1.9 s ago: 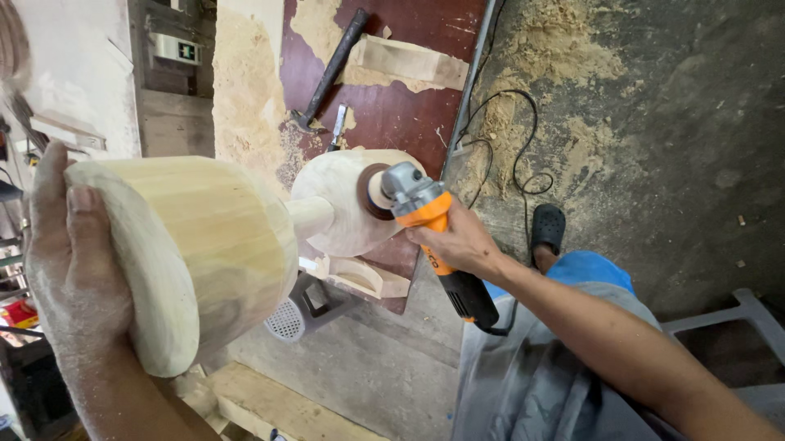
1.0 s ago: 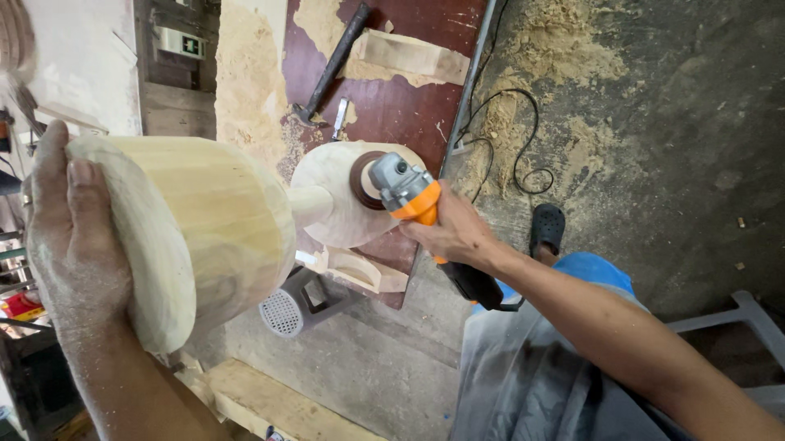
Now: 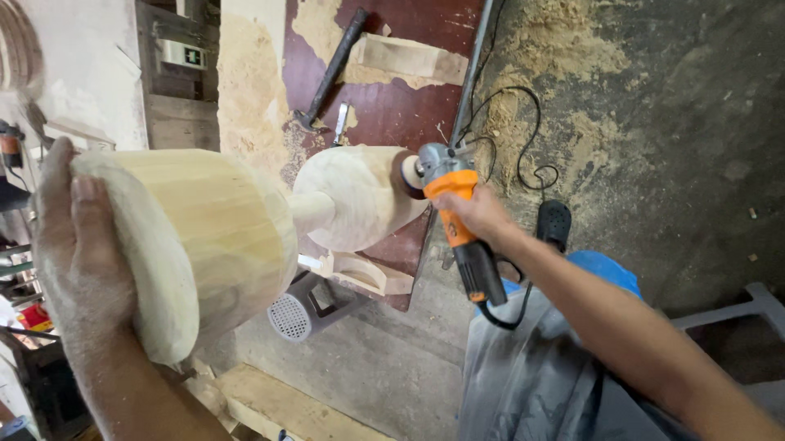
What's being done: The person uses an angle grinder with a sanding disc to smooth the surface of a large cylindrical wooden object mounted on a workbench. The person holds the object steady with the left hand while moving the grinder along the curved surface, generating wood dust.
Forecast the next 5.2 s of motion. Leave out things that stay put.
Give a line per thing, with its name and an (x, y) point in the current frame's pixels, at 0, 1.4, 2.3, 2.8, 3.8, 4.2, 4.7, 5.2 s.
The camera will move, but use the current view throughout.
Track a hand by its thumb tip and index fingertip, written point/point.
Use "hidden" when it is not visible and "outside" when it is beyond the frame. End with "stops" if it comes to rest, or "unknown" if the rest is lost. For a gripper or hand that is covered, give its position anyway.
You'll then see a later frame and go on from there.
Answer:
orange and black angle grinder: (455, 213) (427, 224) (431, 222) (446, 228) (433, 225) (445, 223) (437, 220) (454, 214)
dumbbell-shaped wooden workpiece: (242, 232) (249, 225) (249, 221) (246, 217) stops
left hand: (84, 178)/(55, 142) (81, 167)/(54, 130) (82, 167)/(51, 126) (78, 162)/(47, 122) (71, 154)/(39, 116) (69, 160)/(38, 121) (63, 161)/(40, 121) (77, 152)/(48, 114)
right hand: (436, 203)/(438, 201) (414, 230)/(425, 199) (417, 230)/(426, 201) (431, 225)/(429, 213) (416, 233)/(419, 207) (427, 214)/(424, 201) (419, 220)/(420, 196) (440, 199)/(436, 192)

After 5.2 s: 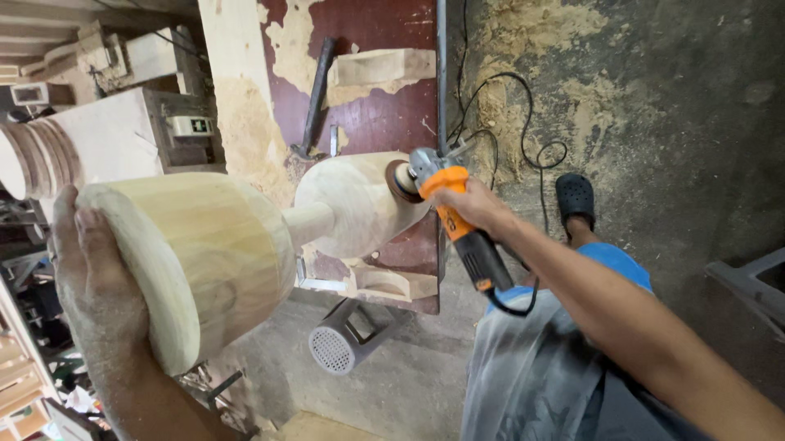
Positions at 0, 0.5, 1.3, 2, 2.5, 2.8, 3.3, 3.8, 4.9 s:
orange and black angle grinder: (451, 213) (443, 230) (440, 248) (432, 238) (453, 234) (426, 257) (451, 260) (478, 236) (469, 241)
dumbbell-shaped wooden workpiece: (240, 243) (239, 243) (238, 244) (241, 241) (238, 252) (241, 247) (244, 249) (262, 259) (273, 261)
left hand: (80, 207)/(65, 186) (70, 211)/(54, 184) (66, 218)/(40, 183) (68, 204)/(41, 175) (80, 222)/(61, 173) (83, 190)/(71, 156) (80, 179)/(83, 162) (89, 215)/(101, 217) (132, 223)/(136, 218)
right hand: (432, 201)/(430, 196) (424, 224)/(422, 215) (425, 248)/(426, 232) (414, 241)/(427, 214) (434, 226)/(433, 215) (406, 261)/(426, 237) (438, 250)/(438, 243) (463, 219)/(464, 216) (450, 233)/(451, 230)

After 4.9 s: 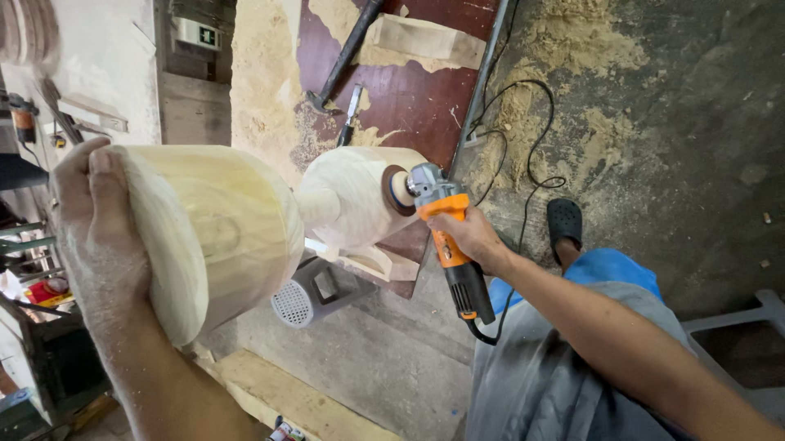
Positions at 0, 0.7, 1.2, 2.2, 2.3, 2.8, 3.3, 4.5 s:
orange and black angle grinder: (448, 235) (443, 225) (447, 222) (451, 213) (441, 212) (465, 208) (447, 229) (440, 243)
left hand: (97, 154)/(101, 144) (96, 155)/(99, 142) (100, 154)/(102, 143) (100, 166)/(104, 150) (103, 169)/(107, 152) (98, 159)/(105, 148) (99, 154)/(82, 127) (112, 164)/(78, 124)
right hand: (432, 223)/(433, 220) (423, 221)/(421, 211) (429, 212)/(429, 200) (432, 207)/(427, 195) (422, 207)/(419, 197) (445, 197)/(449, 197) (432, 227)/(431, 211) (421, 240)/(433, 215)

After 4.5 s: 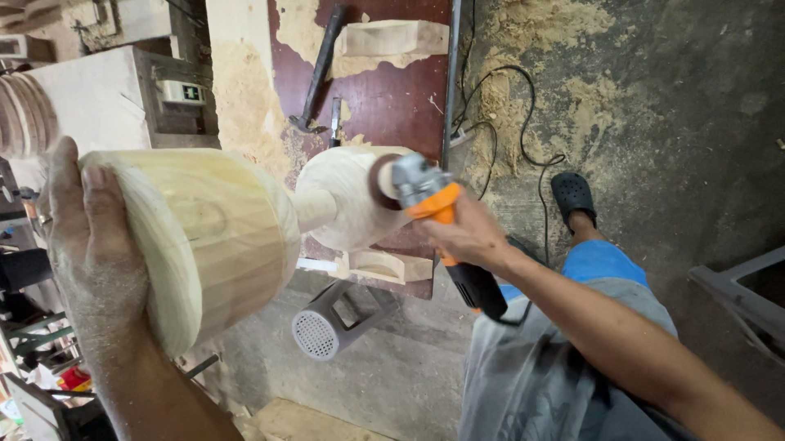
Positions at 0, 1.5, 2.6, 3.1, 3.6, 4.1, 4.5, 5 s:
orange and black angle grinder: (442, 227) (459, 203) (466, 183) (434, 217) (459, 227) (435, 218) (451, 219) (439, 237)
left hand: (93, 171)/(64, 145) (100, 169)/(70, 141) (114, 173)/(87, 147) (99, 168)/(73, 140) (88, 165)/(57, 138) (88, 161)/(55, 132) (87, 161)/(55, 135) (86, 165)/(49, 138)
right hand: (421, 225)/(431, 201) (440, 189)/(439, 188) (444, 175)/(449, 173) (419, 223)/(428, 200) (442, 212)/(441, 208) (415, 218)/(425, 195) (436, 206)/(436, 203) (423, 230)/(421, 213)

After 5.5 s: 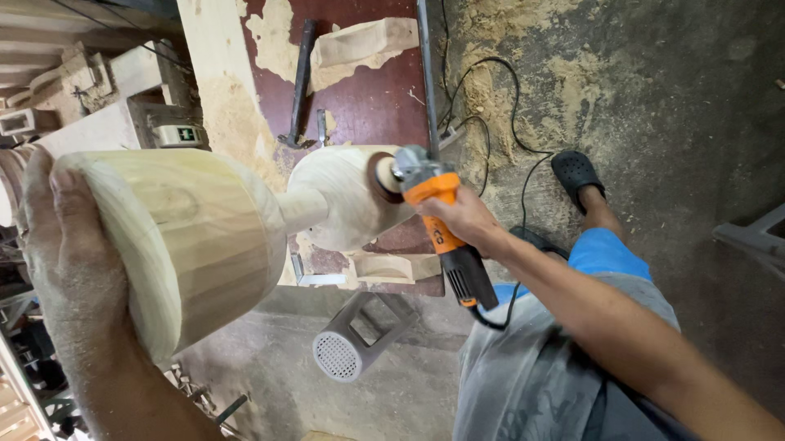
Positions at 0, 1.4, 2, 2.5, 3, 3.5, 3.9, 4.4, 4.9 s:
orange and black angle grinder: (440, 220) (455, 197) (448, 224) (425, 226) (446, 234) (440, 218) (471, 208) (480, 194) (437, 181)
dumbbell-shaped wooden workpiece: (232, 227) (231, 219) (234, 209) (233, 212) (231, 210) (233, 210) (239, 219) (242, 214) (244, 229)
left hand: (61, 167)/(35, 152) (57, 170)/(34, 154) (53, 149)/(23, 131) (51, 142)/(19, 123) (50, 140)/(21, 116) (47, 143)/(15, 116) (235, 259)/(172, 172) (207, 179)/(148, 142) (118, 201)/(85, 178)
right hand: (424, 209)/(423, 199) (437, 186)/(436, 184) (433, 213)/(433, 206) (406, 232)/(425, 204) (430, 227)/(430, 219) (421, 214)/(419, 203) (455, 197)/(454, 197) (464, 179)/(464, 178) (410, 185)/(418, 168)

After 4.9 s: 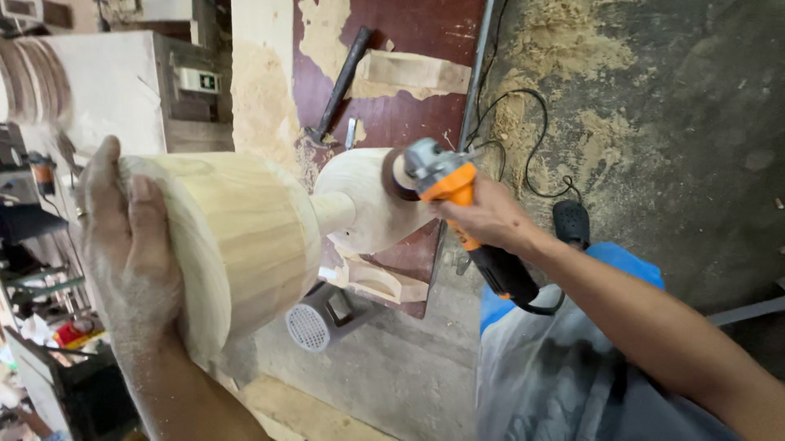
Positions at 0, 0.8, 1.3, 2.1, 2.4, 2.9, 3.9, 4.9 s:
orange and black angle grinder: (460, 208) (466, 217) (431, 206) (449, 217) (447, 217) (466, 225) (456, 216) (458, 232)
right hand: (434, 208)/(443, 189) (447, 204)/(450, 205) (414, 216)/(434, 186) (432, 219)/(441, 198) (429, 226)/(435, 205) (445, 212)/(447, 213) (435, 202)/(434, 197) (439, 227)/(441, 214)

